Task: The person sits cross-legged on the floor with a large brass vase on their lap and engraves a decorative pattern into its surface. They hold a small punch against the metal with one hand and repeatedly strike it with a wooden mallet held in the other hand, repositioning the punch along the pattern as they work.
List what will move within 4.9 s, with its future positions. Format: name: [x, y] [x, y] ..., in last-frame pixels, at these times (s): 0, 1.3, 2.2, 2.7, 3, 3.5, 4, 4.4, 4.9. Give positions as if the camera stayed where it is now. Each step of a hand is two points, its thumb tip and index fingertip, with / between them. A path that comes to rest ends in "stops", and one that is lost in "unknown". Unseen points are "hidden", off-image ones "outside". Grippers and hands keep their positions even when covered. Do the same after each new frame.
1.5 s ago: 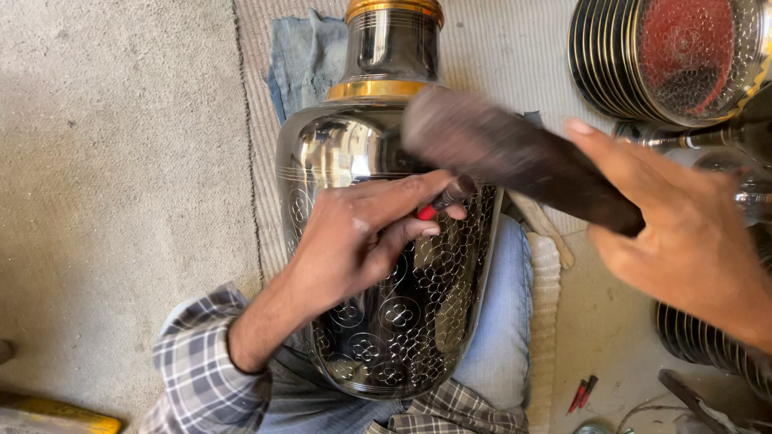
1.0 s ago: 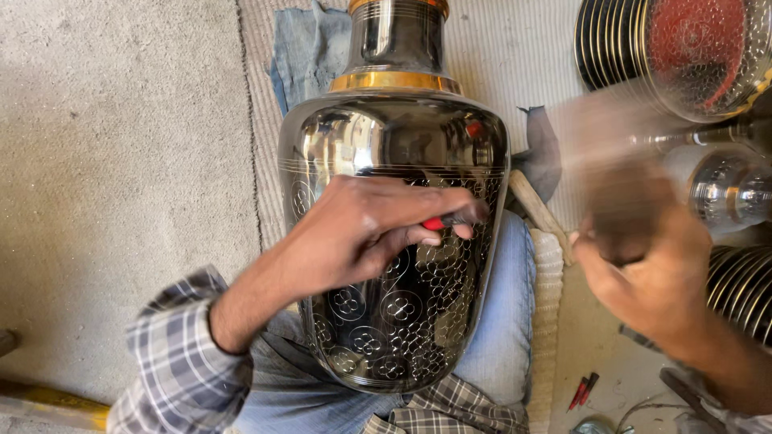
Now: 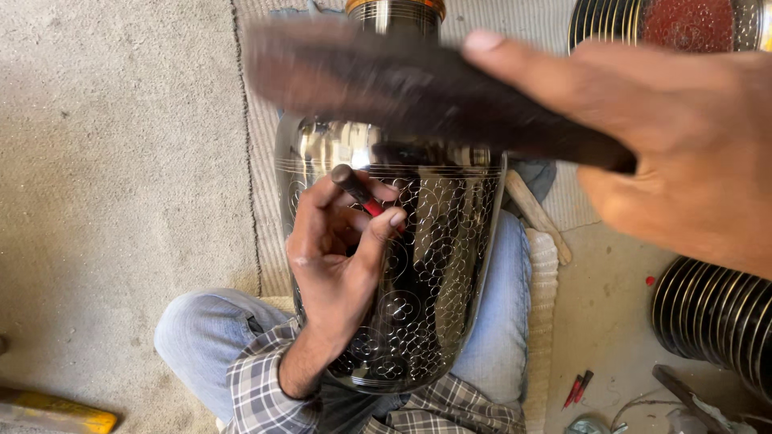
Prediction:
dark wooden mallet: [434, 96] [499, 176] [447, 151] [729, 127] [577, 127] [574, 249] [588, 121] [616, 112] [548, 189]
small metal punch with red band: [363, 198] [420, 215] [359, 212] [389, 206] [427, 211] [465, 247] [410, 214] [398, 212] [447, 229]
left hand: [393, 212]/[357, 169] [401, 228]/[430, 194] [388, 221]/[356, 186] [406, 218]/[383, 172] [420, 224]/[438, 177] [410, 251]/[481, 232] [412, 227]/[413, 176] [411, 230]/[395, 186] [429, 241]/[463, 201]
right hand: [592, 140]/[509, 71] [576, 210]/[549, 148] [559, 177]/[475, 104] [609, 182]/[667, 71] [583, 216]/[622, 103] [552, 272]/[610, 228] [568, 207]/[603, 99] [603, 181]/[663, 75] [576, 257]/[602, 173]

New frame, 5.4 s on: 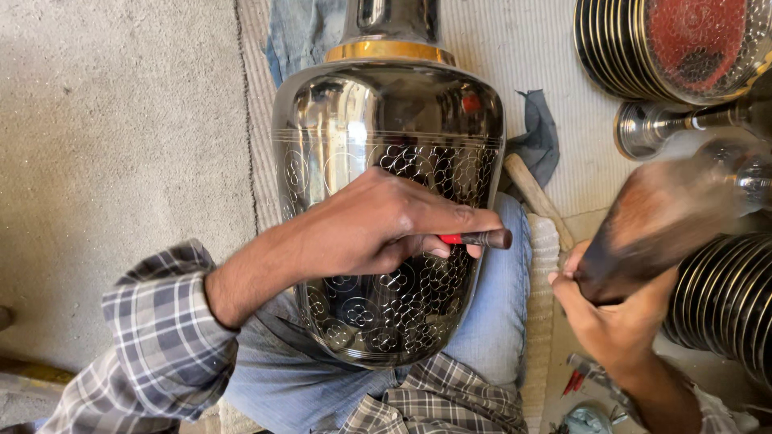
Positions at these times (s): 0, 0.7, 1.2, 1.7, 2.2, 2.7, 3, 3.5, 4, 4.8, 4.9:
dark wooden mallet: [651, 229] [632, 134] [430, 110] [612, 210] [614, 270] [634, 293] [594, 223] [472, 138] [339, 147] [395, 187] [351, 172]
small metal punch with red band: [470, 239] [403, 196] [363, 206] [385, 188] [467, 242] [466, 253] [453, 223] [384, 205] [353, 229] [357, 236] [354, 228]
left hand: [420, 247]/[488, 226] [412, 216]/[406, 159] [384, 214]/[355, 178] [406, 204]/[386, 155] [432, 246]/[490, 230] [422, 255]/[495, 242] [411, 228]/[467, 203] [397, 216]/[376, 173] [382, 232]/[338, 217] [380, 230]/[321, 222] [381, 230]/[333, 219]
right hand: [559, 270]/[623, 230] [573, 221]/[668, 126] [564, 148]/[477, 71] [534, 258]/[549, 250] [541, 310]/[606, 278] [558, 293]/[645, 280] [564, 266]/[605, 221] [571, 180]/[525, 95] [539, 171]/[415, 110] [574, 153]/[375, 136] [560, 147]/[397, 100]

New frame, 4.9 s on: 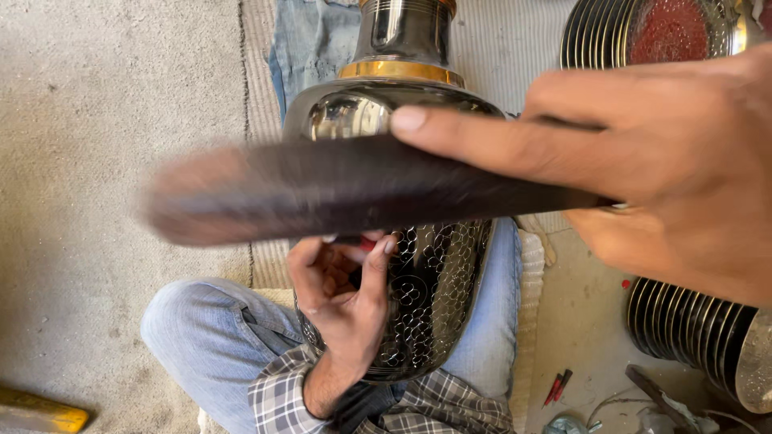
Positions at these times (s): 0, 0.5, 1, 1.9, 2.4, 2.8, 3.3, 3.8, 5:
dark wooden mallet: [368, 187] [563, 215] [698, 336] [494, 108] [363, 118] [389, 132] [483, 190] [567, 228] [510, 140]
small metal punch with red band: [356, 241] [411, 229] [455, 256] [387, 231] [342, 223] [362, 224] [395, 227] [444, 244] [391, 223]
left hand: [381, 243]/[335, 231] [425, 244]/[438, 196] [438, 270]/[485, 246] [401, 235]/[391, 195] [372, 233]/[326, 199] [385, 233]/[357, 202] [411, 236]/[402, 194] [431, 251]/[462, 232] [396, 241]/[399, 194]
right hand: [566, 171]/[422, 121] [560, 273]/[609, 192] [628, 299]/[707, 295] [561, 185]/[523, 96] [525, 133]/[400, 82] [546, 175]/[431, 98] [581, 218]/[526, 143] [575, 266]/[608, 207] [555, 205]/[531, 138]

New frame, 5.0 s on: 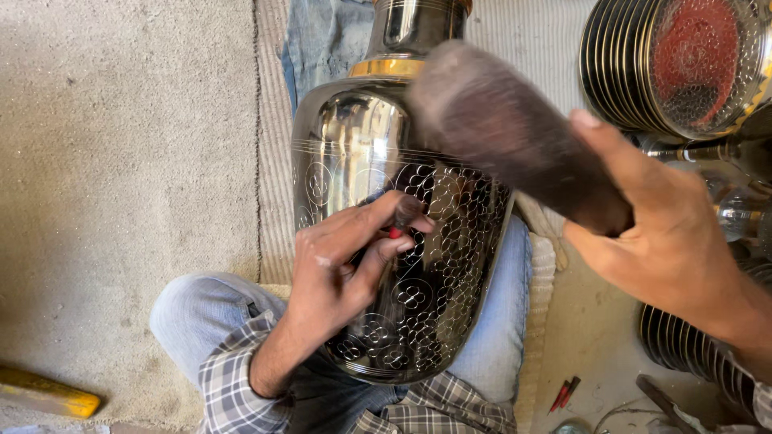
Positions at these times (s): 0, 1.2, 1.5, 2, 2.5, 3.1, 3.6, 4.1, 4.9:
dark wooden mallet: [525, 142] [460, 59] [444, 145] [536, 122] [556, 139] [532, 81] [498, 118] [578, 169] [570, 218]
small metal punch with red band: [399, 224] [376, 219] [385, 214] [424, 196] [391, 188] [398, 205] [403, 206] [451, 212] [396, 207]
left hand: [404, 242]/[409, 195] [404, 222]/[360, 194] [406, 218]/[369, 188] [431, 212]/[424, 160] [409, 211]/[388, 151] [410, 220]/[396, 169] [421, 220]/[403, 172] [435, 224]/[469, 185] [409, 218]/[399, 171]
right hand: [569, 211]/[546, 141] [600, 158]/[550, 86] [592, 166]/[493, 107] [621, 198]/[596, 102] [600, 212]/[610, 119] [591, 178]/[556, 83] [618, 176]/[570, 101] [585, 245]/[604, 169] [563, 247]/[628, 217]

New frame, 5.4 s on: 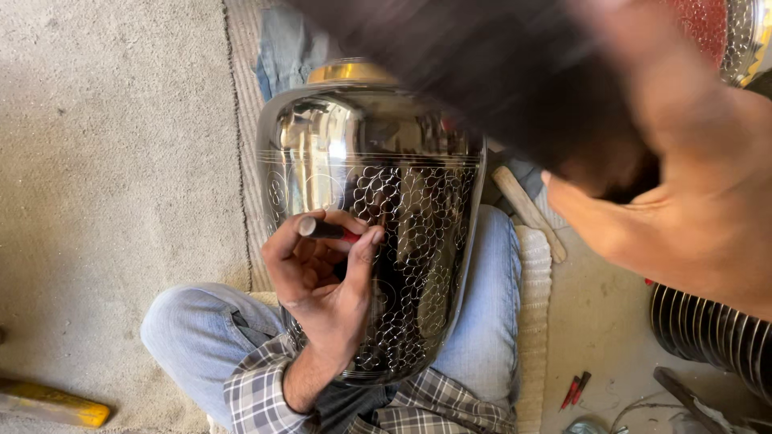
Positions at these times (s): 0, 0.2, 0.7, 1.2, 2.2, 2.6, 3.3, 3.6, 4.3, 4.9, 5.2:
dark wooden mallet: [507, 78] [405, 162] [488, 177] [499, 173] [435, 168] [671, 114] [529, 271] [527, 201] [503, 173] [597, 226] [582, 270]
small metal punch with red band: [334, 233] [359, 224] [395, 216] [376, 215] [359, 221] [390, 221] [451, 262] [358, 217] [395, 222] [438, 243] [456, 266]
left hand: [369, 233]/[317, 216] [378, 232]/[342, 208] [407, 226]/[405, 193] [390, 233]/[378, 181] [382, 236]/[353, 196] [399, 237]/[395, 192] [406, 255]/[468, 249] [380, 234]/[347, 186] [404, 235]/[398, 191] [420, 254]/[461, 226] [426, 268]/[482, 255]
right hand: [557, 170]/[542, 65] [574, 181]/[459, 130] [610, 221]/[538, 154] [578, 205]/[556, 138] [525, 199]/[460, 120] [586, 195]/[612, 138] [553, 283]/[599, 258] [557, 242]/[579, 191] [586, 231]/[550, 138] [550, 282]/[579, 231] [528, 300]/[566, 269]

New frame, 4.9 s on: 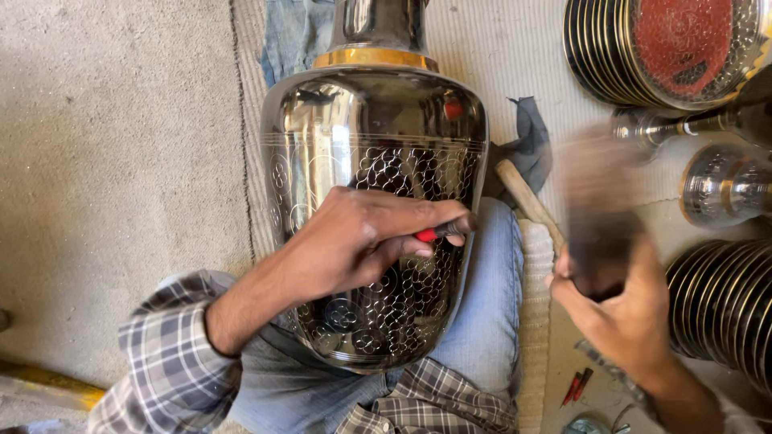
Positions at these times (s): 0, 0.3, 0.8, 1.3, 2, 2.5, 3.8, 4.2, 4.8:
dark wooden mallet: [600, 217] [585, 262] [571, 230] [590, 121] [442, 157] [529, 117] [685, 179] [486, 159] [397, 106]
small metal punch with red band: [440, 230] [457, 253] [407, 195] [410, 208] [360, 213] [396, 205] [404, 210] [398, 208] [349, 225]
left hand: [421, 241]/[463, 212] [428, 257]/[483, 242] [405, 222]/[416, 161] [402, 224]/[416, 176] [382, 220]/[343, 178] [404, 221]/[391, 176] [405, 233]/[416, 179] [396, 224]/[399, 177] [372, 232]/[333, 196]
right hand: [552, 273]/[582, 221] [530, 293]/[568, 261] [545, 267]/[598, 225] [569, 223]/[587, 131] [581, 155]/[472, 102] [592, 205]/[563, 97] [581, 244]/[684, 178] [566, 200]/[536, 131] [527, 144]/[433, 54]

